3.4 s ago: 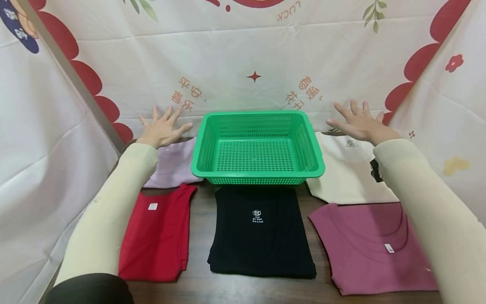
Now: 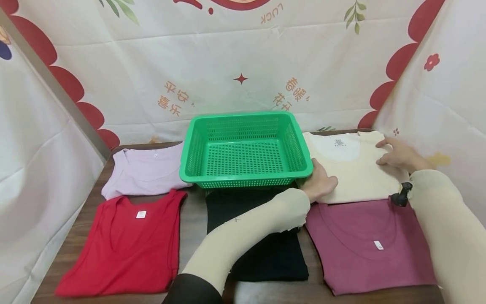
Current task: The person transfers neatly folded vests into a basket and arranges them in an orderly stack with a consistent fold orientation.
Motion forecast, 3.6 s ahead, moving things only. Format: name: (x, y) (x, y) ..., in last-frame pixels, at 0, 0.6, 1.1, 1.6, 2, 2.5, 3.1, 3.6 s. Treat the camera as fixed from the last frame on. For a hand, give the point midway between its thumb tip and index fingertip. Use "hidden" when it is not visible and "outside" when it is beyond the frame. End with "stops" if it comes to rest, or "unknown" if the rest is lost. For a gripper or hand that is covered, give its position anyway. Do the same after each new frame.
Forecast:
cream folded vest: (352, 167) (353, 167) (353, 168) (361, 167) (366, 163) (370, 151) (348, 138) hidden
right hand: (386, 154) (389, 154) (385, 155) (391, 148) (396, 140) (399, 124) (382, 109) unknown

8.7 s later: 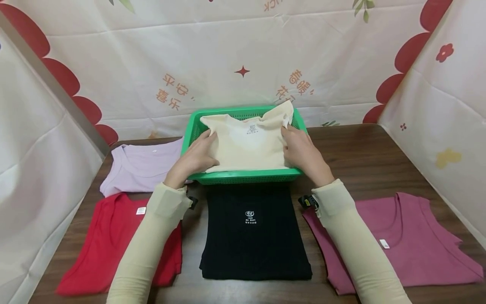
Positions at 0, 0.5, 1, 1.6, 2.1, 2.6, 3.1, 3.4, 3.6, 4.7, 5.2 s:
left hand: (225, 146) (225, 147) (226, 148) (228, 149) (230, 155) (231, 151) (238, 147) (261, 170) (279, 192) (335, 237) (344, 247)
right hand: (291, 135) (290, 140) (293, 147) (285, 144) (283, 149) (282, 149) (285, 139) (298, 135) (311, 140) unknown

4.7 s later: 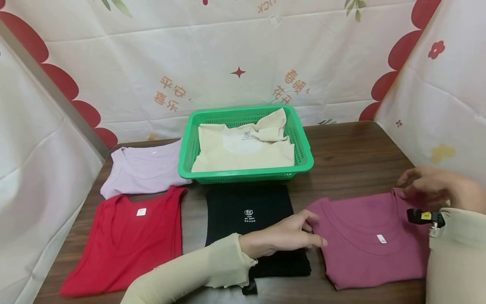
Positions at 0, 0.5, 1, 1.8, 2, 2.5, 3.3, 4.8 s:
dark pink folded vest: (381, 239) (380, 237) (359, 206) (358, 206) (358, 206) (357, 202) (373, 197) (338, 156)
left hand: (332, 232) (341, 243) (322, 212) (323, 204) (324, 205) (325, 206) (340, 214) (293, 154)

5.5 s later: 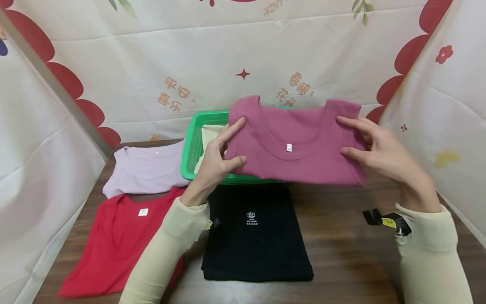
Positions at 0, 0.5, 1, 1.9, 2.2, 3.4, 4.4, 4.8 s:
dark pink folded vest: (295, 144) (268, 133) (256, 130) (255, 133) (253, 134) (249, 137) (249, 140) (248, 141)
left hand: (253, 138) (228, 130) (220, 130) (221, 133) (218, 133) (219, 134) (221, 136) (223, 138)
right hand: (346, 135) (319, 120) (307, 117) (303, 119) (301, 122) (296, 125) (294, 128) (292, 130)

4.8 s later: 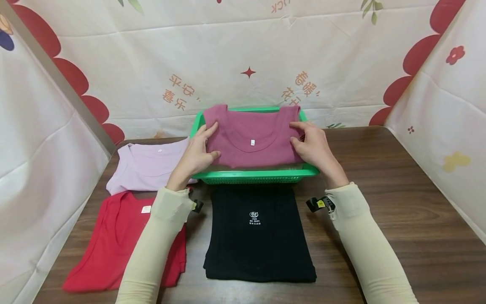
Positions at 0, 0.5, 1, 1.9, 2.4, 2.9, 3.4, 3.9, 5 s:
left hand: (227, 137) (227, 140) (228, 141) (228, 143) (229, 145) (231, 146) (234, 144) (235, 144) (235, 149)
right hand: (298, 130) (297, 132) (296, 134) (294, 137) (293, 140) (292, 140) (293, 142) (291, 142) (295, 151)

